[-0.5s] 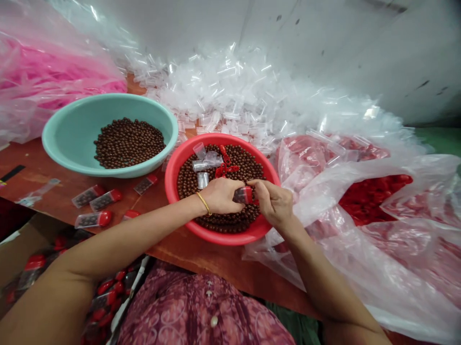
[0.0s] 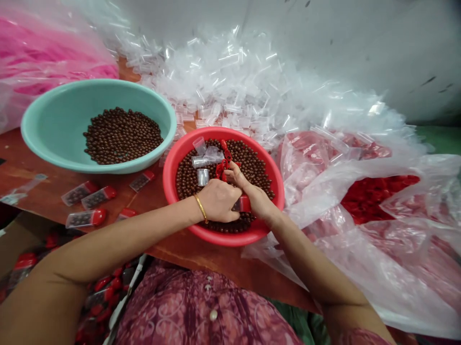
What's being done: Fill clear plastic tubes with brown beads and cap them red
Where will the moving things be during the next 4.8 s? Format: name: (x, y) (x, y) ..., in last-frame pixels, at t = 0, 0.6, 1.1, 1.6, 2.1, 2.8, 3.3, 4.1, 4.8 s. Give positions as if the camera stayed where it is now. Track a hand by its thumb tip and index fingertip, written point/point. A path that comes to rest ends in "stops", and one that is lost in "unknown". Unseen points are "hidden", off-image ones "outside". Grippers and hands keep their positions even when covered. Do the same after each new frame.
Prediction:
clear plastic tube: hidden (216, 191) hidden hidden hidden (233, 176) (236, 177) (239, 179) (238, 175)
red cap: hidden (234, 166) (244, 155) (255, 143) (268, 137) (271, 142) (277, 164) (272, 183) (258, 186)
left hand: (237, 211)/(232, 198) (94, 212)/(86, 209) (226, 193)/(213, 187) (228, 198)/(226, 201) (238, 192)/(237, 187) (242, 188)/(239, 174) (246, 189)/(240, 184) (249, 190)/(243, 187) (245, 184)/(243, 178)
right hand: (238, 171)/(227, 161) (239, 179)/(234, 177) (221, 172)/(229, 171) (248, 147)/(242, 149) (257, 140)/(255, 141) (257, 149)/(254, 149) (262, 174)/(260, 167) (247, 184)/(251, 182) (262, 159)/(236, 158)

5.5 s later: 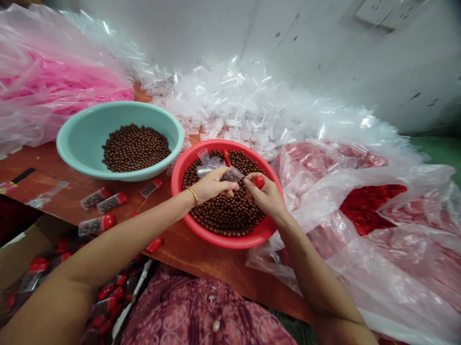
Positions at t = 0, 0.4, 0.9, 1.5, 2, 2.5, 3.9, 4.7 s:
clear plastic tube: (233, 176) (237, 180) (232, 179) (233, 188) (235, 210) (145, 211) hidden hidden
red cap: (259, 181) (252, 176) (241, 172) (240, 186) (242, 209) (157, 207) hidden hidden
clear plastic tube: (205, 182) (205, 182) (205, 182) (205, 182) (205, 182) (205, 182) hidden (237, 181)
red cap: hidden hidden hidden hidden hidden (222, 174) (262, 166) (247, 174)
left hand: (239, 187)/(238, 182) (243, 191)/(241, 185) (240, 189)/(236, 184) (237, 200)/(233, 196) (232, 217)/(231, 210) (156, 213)/(151, 214) (237, 193)/(235, 193) (242, 187)/(245, 181)
right hand: (243, 181)/(246, 184) (251, 175)/(247, 183) (246, 181)/(237, 163) (244, 190)/(234, 182) (238, 167)/(223, 163) (225, 178)/(223, 177) (255, 170)/(256, 173) (252, 177)/(250, 172)

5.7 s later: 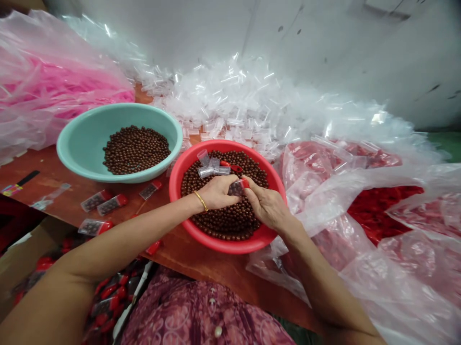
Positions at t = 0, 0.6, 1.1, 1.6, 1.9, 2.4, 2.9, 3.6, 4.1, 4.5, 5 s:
clear plastic tube: (236, 189) (240, 204) (225, 188) hidden hidden hidden hidden hidden hidden hidden hidden
red cap: (245, 184) (248, 203) (238, 185) hidden hidden hidden hidden hidden hidden hidden hidden
clear plastic tube: hidden hidden hidden (223, 171) (223, 171) (225, 174) (220, 198) (233, 187) (245, 177) (238, 179) (236, 178)
red cap: hidden hidden hidden (219, 201) (240, 187) (256, 172) (258, 170) (266, 168) (273, 164) (277, 176) (261, 182)
left hand: (240, 197)/(235, 192) (238, 213)/(237, 206) (229, 195)/(225, 192) (108, 223)/(117, 216) (207, 170)/(209, 171) (224, 184)/(224, 177) (217, 205)/(214, 201) (242, 186)/(240, 188) (250, 192)/(247, 177) (246, 193)/(243, 184) (246, 187)/(239, 184)
right hand: (244, 190)/(238, 175) (247, 158)/(229, 157) (242, 162)/(233, 165) (225, 199)/(220, 199) (241, 193)/(241, 192) (251, 179)/(251, 178) (254, 178)/(253, 177) (260, 174)/(260, 171) (265, 166)/(265, 168) (262, 173)/(268, 172) (255, 184)/(251, 173)

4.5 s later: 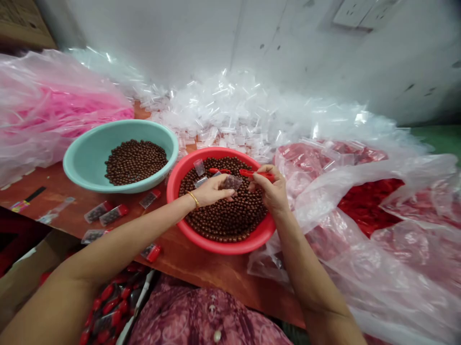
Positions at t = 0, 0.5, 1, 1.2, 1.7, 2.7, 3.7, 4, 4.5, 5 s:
clear plastic tube: (231, 183) (228, 181) (223, 173) (227, 178) (227, 176) (229, 183) (227, 185) (227, 188) (226, 191) (231, 199)
red cap: (267, 177) (253, 184) (232, 188) (232, 192) (258, 173) (242, 178) (235, 178) (235, 181) (233, 187) (239, 198)
left hand: (239, 195)/(236, 187) (238, 190)/(232, 187) (233, 182)/(233, 180) (235, 188)/(236, 185) (237, 187)/(234, 181) (228, 191)/(232, 189) (234, 195)/(235, 187) (232, 199)/(233, 193) (227, 202)/(227, 198) (233, 210)/(229, 208)
right hand: (252, 175)/(259, 174) (247, 186)/(244, 176) (231, 197)/(228, 179) (235, 196)/(232, 189) (260, 178)/(262, 179) (236, 188)/(237, 180) (238, 183)/(229, 174) (237, 186)/(228, 175) (233, 194)/(226, 181) (247, 163)/(222, 166)

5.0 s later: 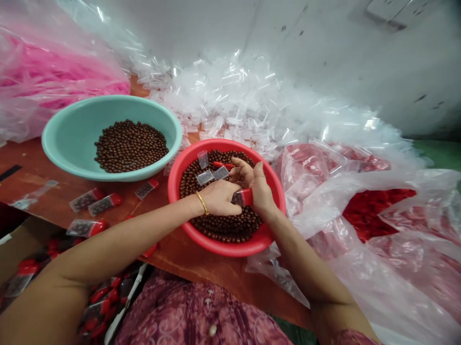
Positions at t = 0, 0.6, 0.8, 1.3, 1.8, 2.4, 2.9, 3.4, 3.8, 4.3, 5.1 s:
clear plastic tube: (238, 197) (220, 197) hidden hidden hidden hidden hidden hidden hidden hidden hidden
red cap: (247, 196) (233, 196) hidden hidden hidden hidden hidden hidden hidden hidden hidden
clear plastic tube: (220, 173) (220, 173) (220, 173) (222, 180) (223, 190) (234, 169) (235, 177) (235, 179) (231, 180) (233, 182) (235, 189)
red cap: (218, 164) (218, 164) (218, 164) (233, 167) (270, 155) (282, 153) (282, 173) (249, 174) (243, 176) (242, 178) (241, 186)
left hand: (239, 208)/(235, 206) (220, 202)/(212, 202) (113, 215)/(111, 219) (214, 187)/(210, 185) (225, 191)/(219, 195) (237, 173)/(235, 172) (244, 182)/(242, 176) (246, 191)/(242, 181) (233, 189)/(232, 185) (232, 191)/(232, 188) (234, 197)/(234, 192)
right hand: (261, 160)/(230, 159) (256, 163)/(235, 162) (236, 175)/(230, 171) (239, 169)/(235, 169) (258, 159)/(254, 167) (266, 157)/(266, 163) (260, 169)/(263, 166) (251, 178)/(245, 177) (247, 182)/(235, 171) (245, 184)/(232, 175) (245, 194)/(235, 186)

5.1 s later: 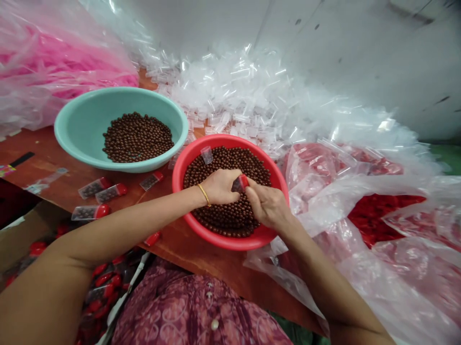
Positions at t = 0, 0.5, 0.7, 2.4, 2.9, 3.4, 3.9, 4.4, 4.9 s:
clear plastic tube: (238, 185) (241, 195) (238, 194) hidden hidden hidden hidden hidden hidden
red cap: (244, 181) (248, 194) (245, 193) hidden hidden hidden hidden hidden hidden
clear plastic tube: hidden hidden hidden (229, 182) (232, 188) (242, 167) (239, 168) (231, 159) (237, 169)
handful of red caps: hidden hidden hidden hidden hidden hidden (380, 192) (245, 185) (241, 187)
left hand: (236, 192)/(237, 187) (237, 200)/(239, 191) (239, 199)/(239, 190) (232, 186)/(220, 180) (234, 191)/(230, 192) (245, 175)/(243, 169) (243, 178)/(240, 164) (240, 169)/(234, 160) (239, 179)/(239, 170)
right hand: (248, 189)/(238, 181) (251, 157)/(233, 153) (254, 153)/(230, 150) (335, 208)/(333, 202) unknown

